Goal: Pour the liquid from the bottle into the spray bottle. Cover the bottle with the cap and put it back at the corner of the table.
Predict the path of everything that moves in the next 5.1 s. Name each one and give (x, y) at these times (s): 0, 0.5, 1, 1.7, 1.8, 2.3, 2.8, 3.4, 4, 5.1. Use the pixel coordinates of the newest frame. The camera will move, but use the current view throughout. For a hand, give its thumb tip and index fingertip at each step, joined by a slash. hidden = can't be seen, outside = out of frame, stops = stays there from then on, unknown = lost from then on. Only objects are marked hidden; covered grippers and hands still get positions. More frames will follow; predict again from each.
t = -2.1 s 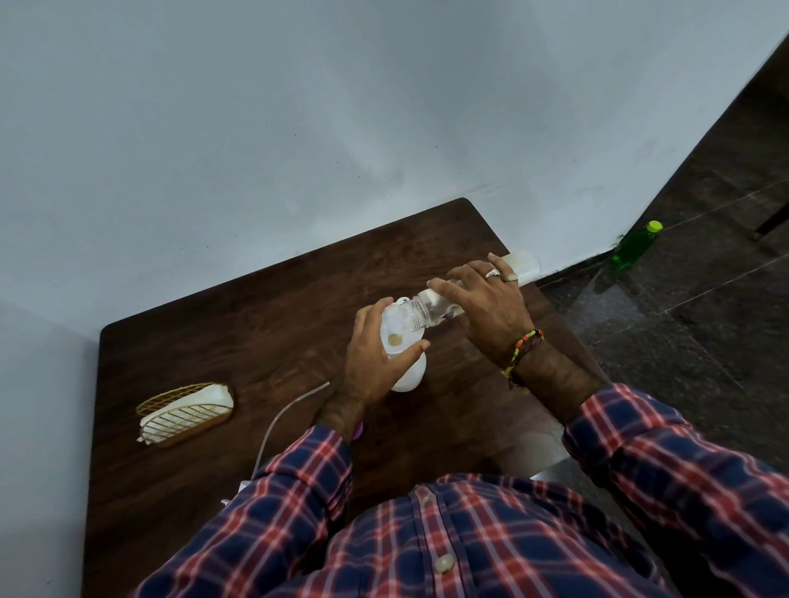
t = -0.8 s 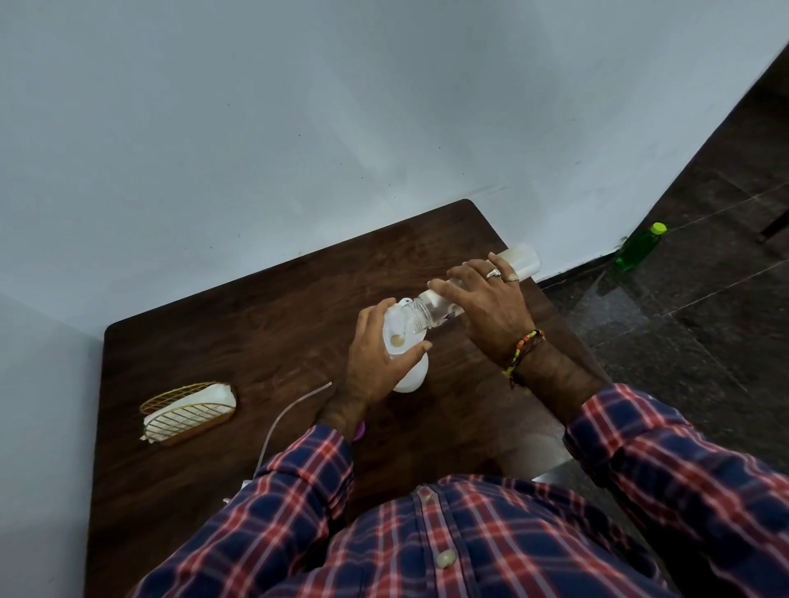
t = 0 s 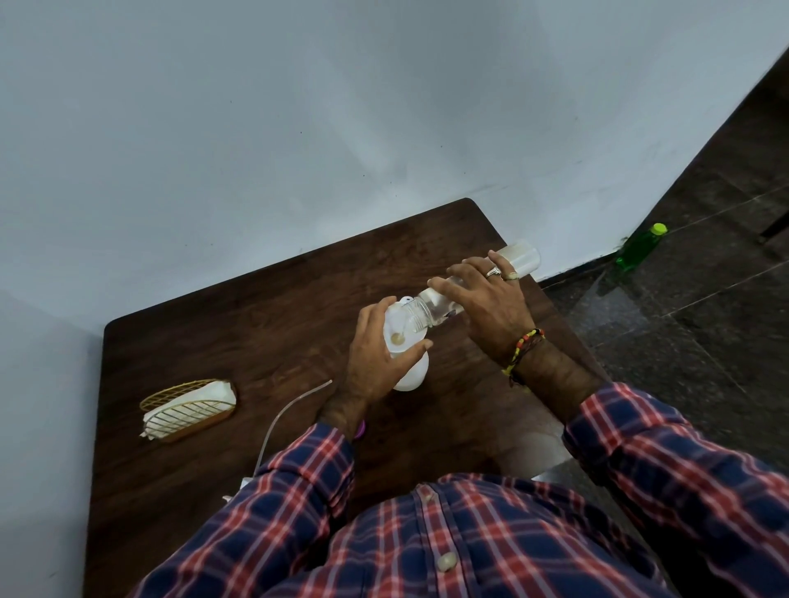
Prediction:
clear tall bottle: (475, 284) (475, 284) (474, 283) (474, 282) (474, 281) (454, 308) (462, 335) (462, 351) (401, 352) (306, 377)
purple bottle cap: (360, 429) (360, 429) (360, 429) (360, 429) (360, 429) (360, 429) (360, 429) (340, 410) (336, 285) (204, 323)
left hand: (429, 340)/(393, 297) (429, 340)/(392, 296) (428, 340)/(393, 297) (429, 341)/(393, 296) (429, 341)/(392, 298) (429, 345)/(385, 290) (355, 377)/(354, 375) (357, 409)/(340, 386) (345, 273)/(321, 261) (206, 315)/(207, 288)
right hand: (463, 309)/(441, 281) (461, 310)/(441, 282) (459, 308)/(440, 282) (459, 307)/(438, 281) (458, 307)/(438, 281) (442, 326)/(445, 281) (442, 336)/(462, 306) (439, 353)/(462, 317) (363, 356)/(396, 298) (262, 380)/(299, 323)

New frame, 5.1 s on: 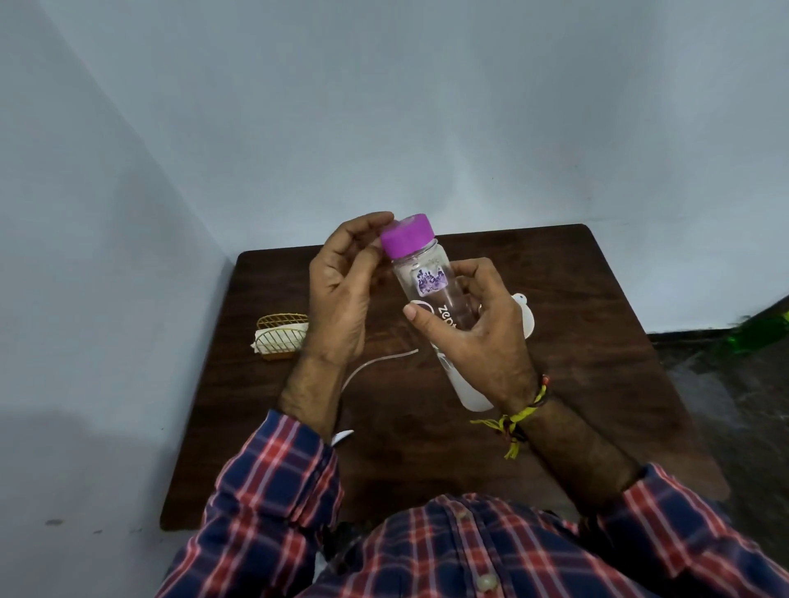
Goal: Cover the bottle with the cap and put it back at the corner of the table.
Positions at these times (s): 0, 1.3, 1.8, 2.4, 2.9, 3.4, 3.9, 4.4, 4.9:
clear tall bottle: (441, 316) (416, 303) (398, 298) (417, 320) (355, 289) (293, 241) stops
purple bottle cap: (407, 235) (383, 226) (360, 242) (399, 281) (345, 252) (281, 211) stops
left hand: (377, 243)/(384, 222) (379, 232)/(347, 203) (385, 233)/(337, 210) (350, 291)/(327, 286) (314, 393)/(268, 368) (314, 396)/(269, 369) (315, 395)/(270, 368) (300, 393)/(276, 367) (354, 398)/(348, 377)
right hand: (409, 305)/(446, 271) (383, 295)/(419, 263) (371, 301)/(395, 274) (392, 323)/(423, 297) (340, 292)/(364, 265) (281, 244)/(302, 227) (286, 252)/(310, 233) (346, 322)/(350, 313) (445, 372)/(454, 381)

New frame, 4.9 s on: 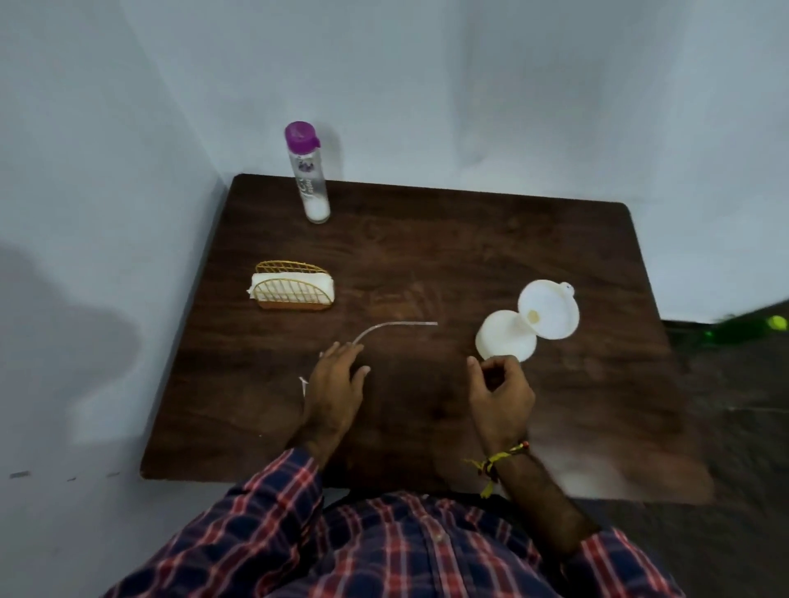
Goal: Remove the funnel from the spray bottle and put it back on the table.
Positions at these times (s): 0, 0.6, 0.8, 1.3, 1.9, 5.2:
white plastic funnel: (549, 309) (537, 304) (541, 301) (542, 302) (532, 279) (396, 209)
left hand: (364, 368)/(358, 344) (445, 388)/(433, 349) (451, 378)/(436, 340) (528, 339)/(512, 311) (498, 311)/(477, 286) (341, 324)/(286, 321)
right hand: (473, 358)/(482, 370) (570, 313)/(572, 310) (577, 307)/(578, 303) (578, 304)/(580, 300) (577, 273)/(579, 263) (364, 246)/(377, 220)

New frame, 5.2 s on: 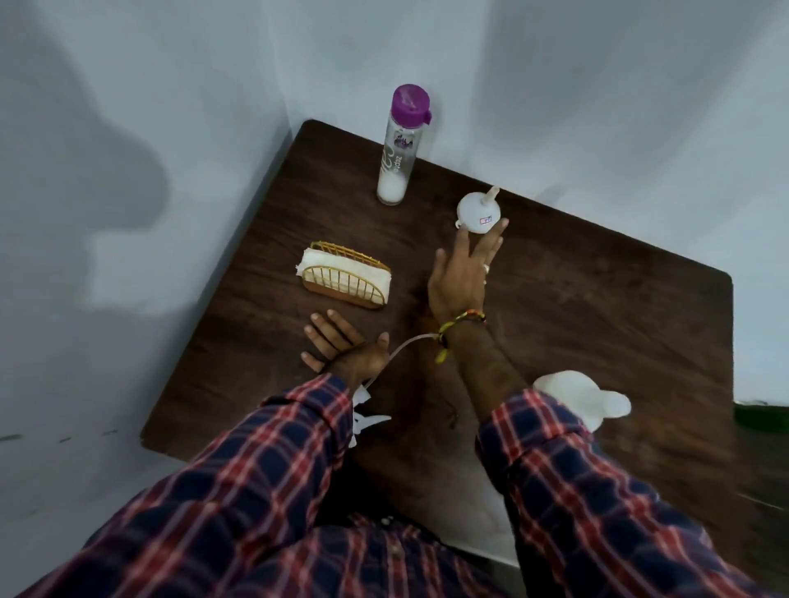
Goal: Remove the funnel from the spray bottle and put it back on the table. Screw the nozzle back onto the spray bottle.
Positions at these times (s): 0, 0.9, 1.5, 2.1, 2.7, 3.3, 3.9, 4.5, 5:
white spray nozzle with tube: (361, 419) (347, 416) (691, 381) outside outside (683, 431) (645, 421) (644, 417) (627, 406)
left hand: (388, 331)/(328, 310) (308, 386)/(310, 379) (492, 385)/(490, 345) (663, 394)/(671, 376) (630, 398)/(638, 377) (602, 417)/(621, 406) (619, 424)/(618, 393) (617, 422)/(611, 402) (599, 411)/(610, 394)
right hand: (441, 254)/(465, 227) (342, 439)/(354, 391) (697, 398)/(658, 333) outside outside (684, 417)/(654, 415) (632, 421)/(629, 401) (629, 413)/(619, 407) (610, 411)/(621, 408)

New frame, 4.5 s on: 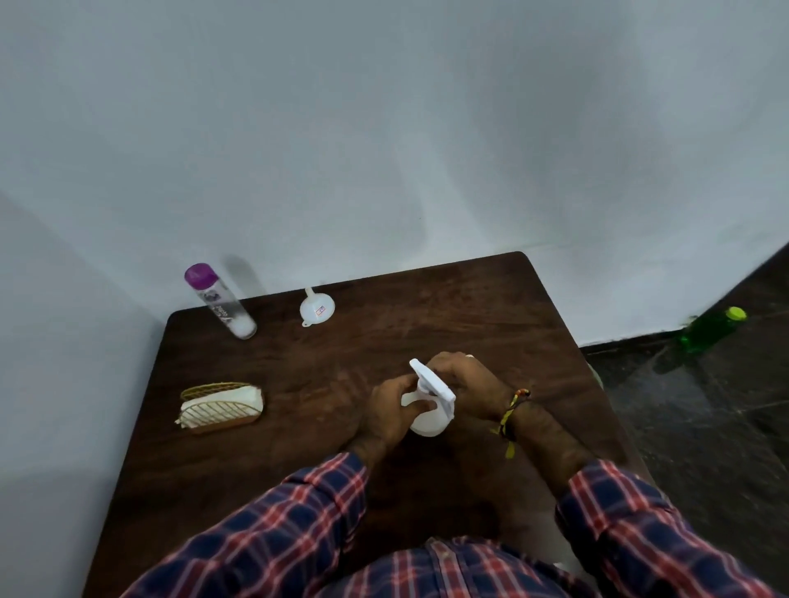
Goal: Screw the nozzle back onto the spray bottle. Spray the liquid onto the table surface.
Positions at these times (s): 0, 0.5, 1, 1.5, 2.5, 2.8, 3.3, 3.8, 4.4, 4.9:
white spray bottle body: (428, 417) (428, 417) (428, 417) (428, 417) (428, 417) (428, 417) (428, 417) (428, 417) (428, 430) (450, 461)
white spray nozzle with tube: (432, 385) (426, 384) (422, 385) (425, 391) (424, 403) (427, 404) (423, 403) (430, 399) (432, 401) (438, 398)
left hand: (437, 400)/(433, 387) (426, 400)/(429, 382) (432, 392)/(433, 385) (429, 408)/(426, 395) (433, 439)/(419, 412) (438, 439)/(417, 409) (443, 438)/(418, 410) (448, 435)/(428, 410) (447, 446)/(428, 411) (380, 466)/(360, 432)
right hand: (428, 388)/(423, 388) (425, 394)/(431, 388) (430, 391)/(429, 384) (420, 398)/(440, 389) (414, 421)/(434, 394) (416, 422)/(434, 399) (414, 418)/(424, 399) (423, 408)/(433, 395) (406, 433)/(421, 380) (417, 399)/(418, 387)

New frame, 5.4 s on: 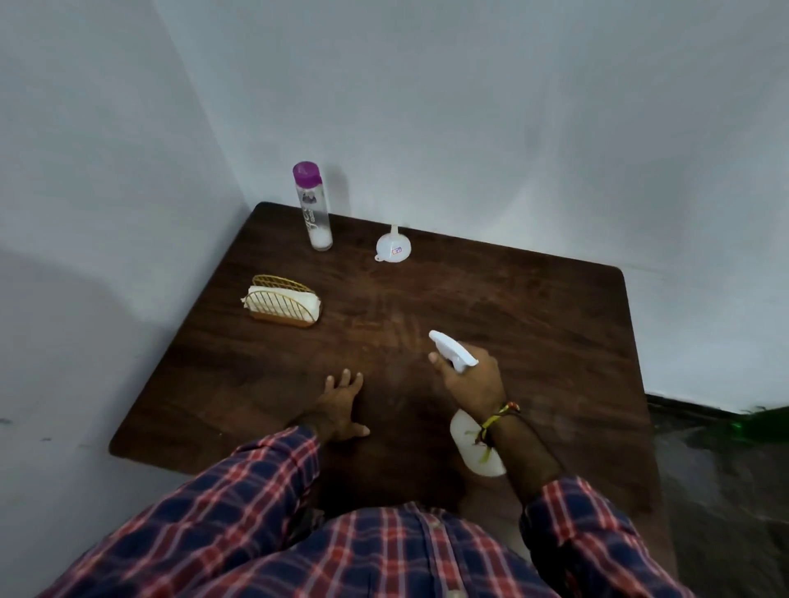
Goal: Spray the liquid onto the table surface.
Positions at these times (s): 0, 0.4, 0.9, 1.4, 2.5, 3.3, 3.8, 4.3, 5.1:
white spray bottle body: (476, 444) (460, 445) (482, 492) (512, 479) (590, 539) (544, 495) (547, 390) (514, 267) (518, 254)
white spray nozzle with tube: (452, 350) (432, 345) (427, 396) (497, 366) (518, 425) (499, 385) (552, 302) (533, 217) (539, 220)
left hand: (367, 432)/(358, 372) (355, 433)/(356, 373) (355, 429)/(356, 373) (378, 417)/(366, 372) (393, 414)/(387, 391) (408, 386)/(405, 352) (420, 380)/(404, 329) (414, 369)/(400, 327) (412, 381)/(398, 329)
right hand: (431, 355)/(437, 345) (408, 340)/(420, 340) (401, 398)/(425, 397) (479, 365)/(496, 376) (495, 421)/(516, 425) (484, 382)/(502, 388) (521, 306)/(544, 312) (508, 222)/(522, 225) (532, 241)/(534, 224)

